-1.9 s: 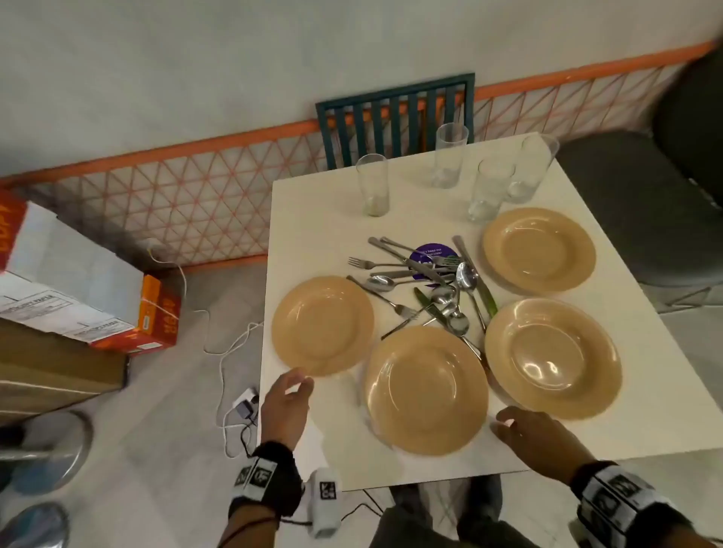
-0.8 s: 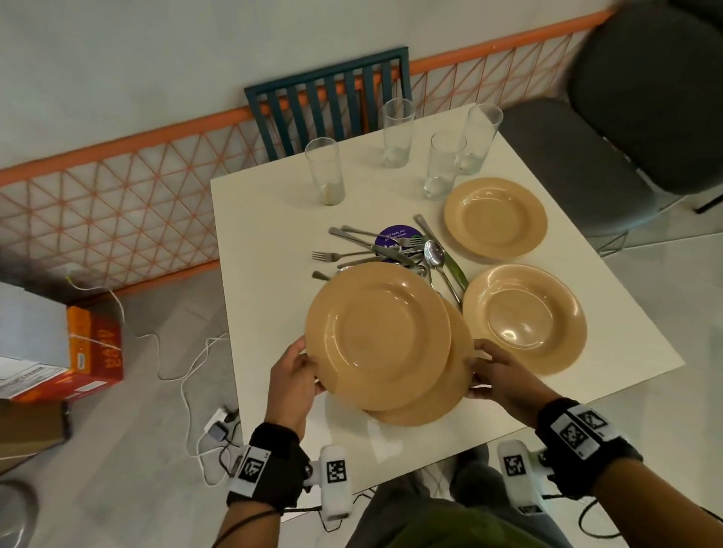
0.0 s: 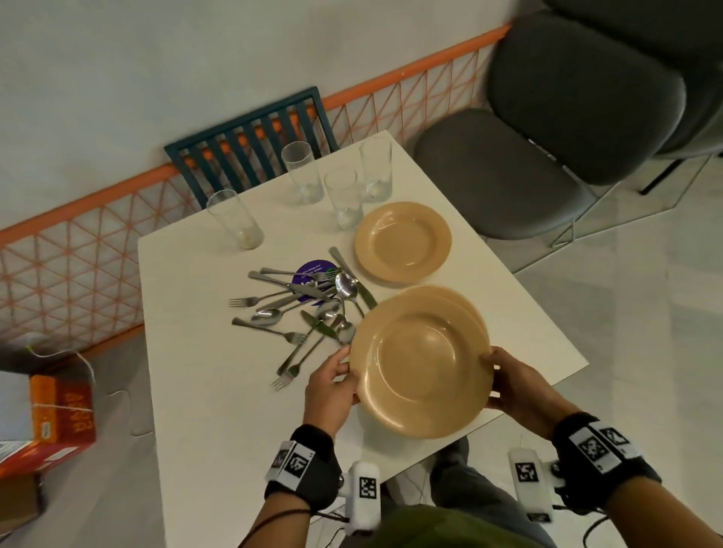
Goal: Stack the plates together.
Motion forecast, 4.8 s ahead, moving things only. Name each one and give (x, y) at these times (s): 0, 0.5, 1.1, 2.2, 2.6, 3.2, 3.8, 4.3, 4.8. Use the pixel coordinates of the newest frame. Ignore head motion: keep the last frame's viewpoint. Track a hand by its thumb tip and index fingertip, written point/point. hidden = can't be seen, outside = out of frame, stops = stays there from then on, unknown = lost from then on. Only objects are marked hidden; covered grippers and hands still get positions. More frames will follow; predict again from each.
tan plate: (420, 360) (500, 321) (497, 307) hidden hidden hidden hidden hidden hidden
tan plate: (423, 341) (422, 341) (345, 321) (456, 301) (496, 274) (495, 279) (467, 304) hidden hidden
tan plate: (402, 242) (402, 242) (402, 242) (402, 242) (402, 242) (390, 238) (387, 270) (436, 336) (470, 352)
left hand: (356, 371)/(354, 343) (388, 358)/(376, 349) (293, 344)/(296, 326) (400, 306)/(394, 288) (388, 267)/(376, 267) (373, 276)/(369, 264) (345, 306)/(349, 287) (370, 340)/(380, 314) (408, 351)/(407, 325)
right hand: (484, 355)/(467, 356) (570, 319)/(550, 318) (563, 299)/(545, 297) (522, 267)/(498, 273) (559, 235)/(538, 242) (546, 230)/(527, 237) (505, 246)/(486, 257) (502, 303)/(475, 317) (538, 331)/(520, 340)

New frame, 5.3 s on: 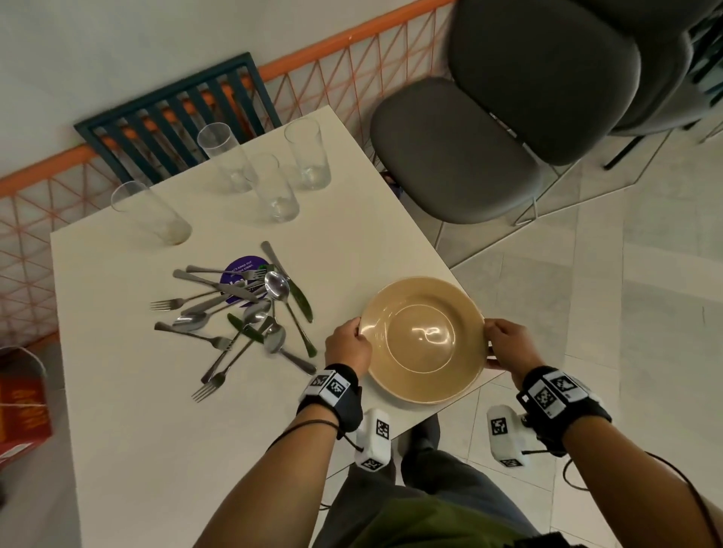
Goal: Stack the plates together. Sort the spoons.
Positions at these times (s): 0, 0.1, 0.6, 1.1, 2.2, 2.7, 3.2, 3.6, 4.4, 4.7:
metal spoon: (288, 307) (288, 307) (288, 307) (288, 307) hidden hidden (324, 300) (338, 311) (344, 303) (355, 293)
metal spoon: (273, 324) (273, 324) (273, 324) (273, 324) (273, 324) (273, 324) (273, 324) (272, 322) (292, 320) (305, 309)
left hand: (359, 339)/(374, 330) (359, 338)/(375, 329) (344, 351)/(348, 339) (218, 514)/(225, 514) unknown
right hand: (488, 329)/(473, 328) (487, 327)/(473, 327) (479, 316)/(477, 305) (326, 334)/(323, 333) unknown

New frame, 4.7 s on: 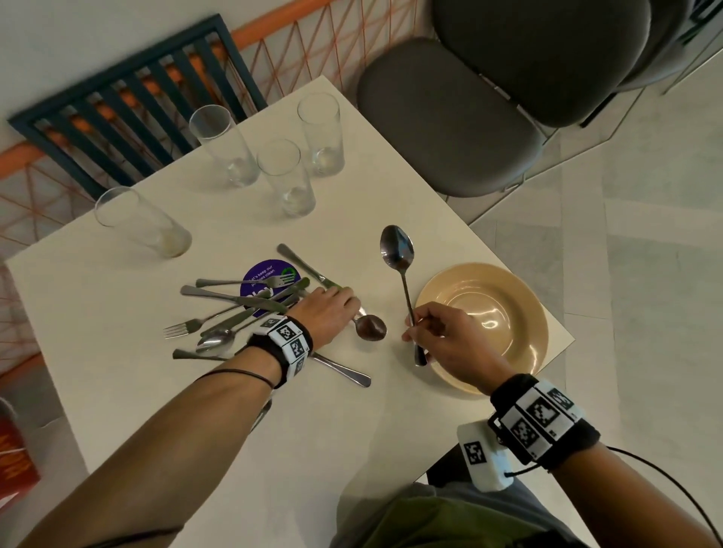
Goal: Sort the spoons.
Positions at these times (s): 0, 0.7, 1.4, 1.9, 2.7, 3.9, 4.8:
metal spoon: (407, 290) (368, 311) (353, 358) (343, 367) (340, 348) (343, 336) (331, 330)
metal spoon: (351, 315) (357, 320) (349, 353) (344, 363) (342, 345) hidden hidden
metal spoon: (273, 358) (273, 358) (273, 358) (273, 358) (275, 352) (322, 345) (333, 327)
left hand: (336, 313)/(356, 304) (359, 319)/(355, 307) (348, 343)/(345, 333) (330, 364)/(331, 354) (254, 378)/(253, 381) (313, 391)/(310, 360) (334, 376)/(328, 340)
right hand: (416, 329)/(410, 326) (380, 348)/(372, 340) (363, 385)/(356, 378) (356, 392)/(351, 398) (350, 376)/(342, 377) (347, 363)/(341, 364) (335, 359)/(322, 350)

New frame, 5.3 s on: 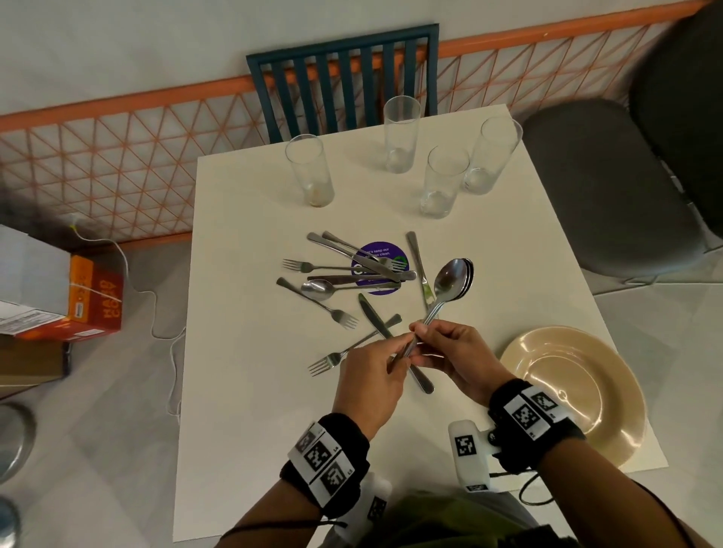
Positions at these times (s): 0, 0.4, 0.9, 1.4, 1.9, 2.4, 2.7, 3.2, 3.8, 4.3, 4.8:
metal spoon: (430, 315) (434, 299) (452, 286) (444, 299) (418, 355) (442, 400) (448, 414) (432, 413) (452, 407) (389, 430) (195, 483)
metal spoon: (429, 315) (434, 316) (447, 316) (442, 325) hidden hidden hidden hidden hidden hidden hidden
metal spoon: (342, 288) (342, 288) (356, 284) (339, 286) (415, 346) (423, 373) (428, 376) (415, 378) hidden hidden hidden
left hand: (409, 356)/(414, 326) (372, 298)/(373, 290) (351, 289)/(353, 288) (335, 289)/(340, 285) (413, 349)/(421, 344) (413, 380)/(436, 372) (423, 384)/(436, 369) (415, 371)/(408, 366) (429, 369)/(428, 359) (387, 382)/(386, 383) (232, 459)/(233, 463)
right hand: (419, 328)/(407, 336) (427, 326)/(418, 338) (439, 328)/(430, 341) (436, 334)/(428, 342) (413, 359)/(405, 372) (428, 378)/(409, 386) (427, 383)/(411, 391) (411, 389)/(411, 402) (418, 393)/(419, 399) (391, 430)/(393, 431) (396, 436)/(395, 433)

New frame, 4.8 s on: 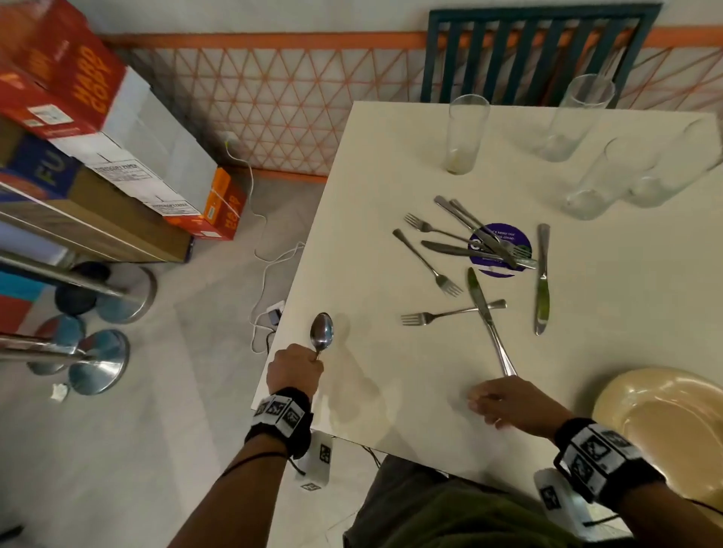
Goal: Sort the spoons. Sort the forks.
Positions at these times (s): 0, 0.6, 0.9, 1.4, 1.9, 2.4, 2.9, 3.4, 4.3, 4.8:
metal spoon: (315, 355) (281, 340) (276, 341) (286, 346) (302, 342) stops
metal fork: (427, 263) (427, 263) (427, 263) (427, 263) (427, 263) (429, 263) (399, 266) (480, 319) (569, 357) (557, 356)
metal fork: (453, 313) (453, 313) (453, 313) (453, 313) (453, 313) (453, 313) (453, 313) (452, 311) (451, 309) (401, 300)
left hand: (318, 363)/(317, 367) (286, 349)/(287, 358) (279, 351)/(281, 366) (284, 355)/(286, 367) (333, 336)/(335, 326) (415, 266)/(438, 258) (389, 264)/(400, 263) (479, 320)/(484, 311) (448, 306)/(450, 304) (401, 296)/(402, 299)
right hand: (471, 408)/(469, 404) (479, 416)/(476, 425) (485, 436)/(489, 452) (515, 484)/(519, 500) (510, 452)/(508, 457) (498, 412)/(493, 413) (485, 378)/(481, 380) (488, 313)/(469, 315) (577, 345)/(563, 349) (565, 341)/(549, 345)

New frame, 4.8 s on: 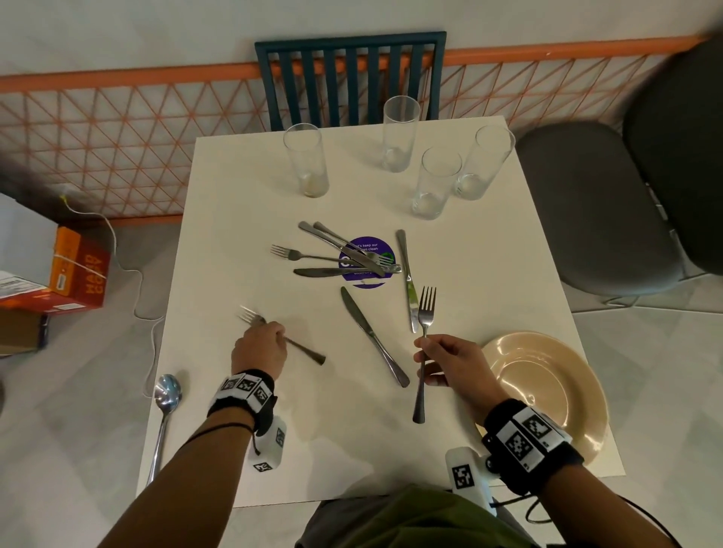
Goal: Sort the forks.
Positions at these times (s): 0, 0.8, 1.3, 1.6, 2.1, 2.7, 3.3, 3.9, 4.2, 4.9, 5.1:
metal fork: (424, 354) (381, 349) (377, 343) (379, 342) (395, 333) (412, 324) (413, 317) (395, 326) (393, 333) (399, 333) (399, 331)
metal fork: (282, 337) (336, 351) (374, 343) (377, 342) (395, 333) (412, 324) (413, 318) hidden hidden hidden hidden
metal fork: (351, 244) (351, 244) (351, 244) (351, 244) (351, 244) (355, 246) (363, 205) (391, 327) (392, 334) (399, 334) (400, 333)
left hand: (281, 333)/(284, 335) (338, 348)/(337, 337) (374, 340)/(372, 330) (378, 337)/(374, 326) (349, 259)/(353, 263) (359, 235)/(366, 240) (362, 207)/(368, 202) (392, 325)/(390, 312) (391, 323)/(390, 314) (398, 313)/(399, 313) (347, 267)/(351, 268)
right hand: (424, 340)/(414, 347) (381, 355)/(373, 347) (379, 346)/(366, 341) (379, 351)/(368, 339) (392, 343)/(385, 332) (409, 331)/(404, 320) (411, 323)/(406, 316) (393, 332)/(386, 318) (390, 347)/(387, 325) (394, 345)/(388, 330) (396, 342)/(390, 328)

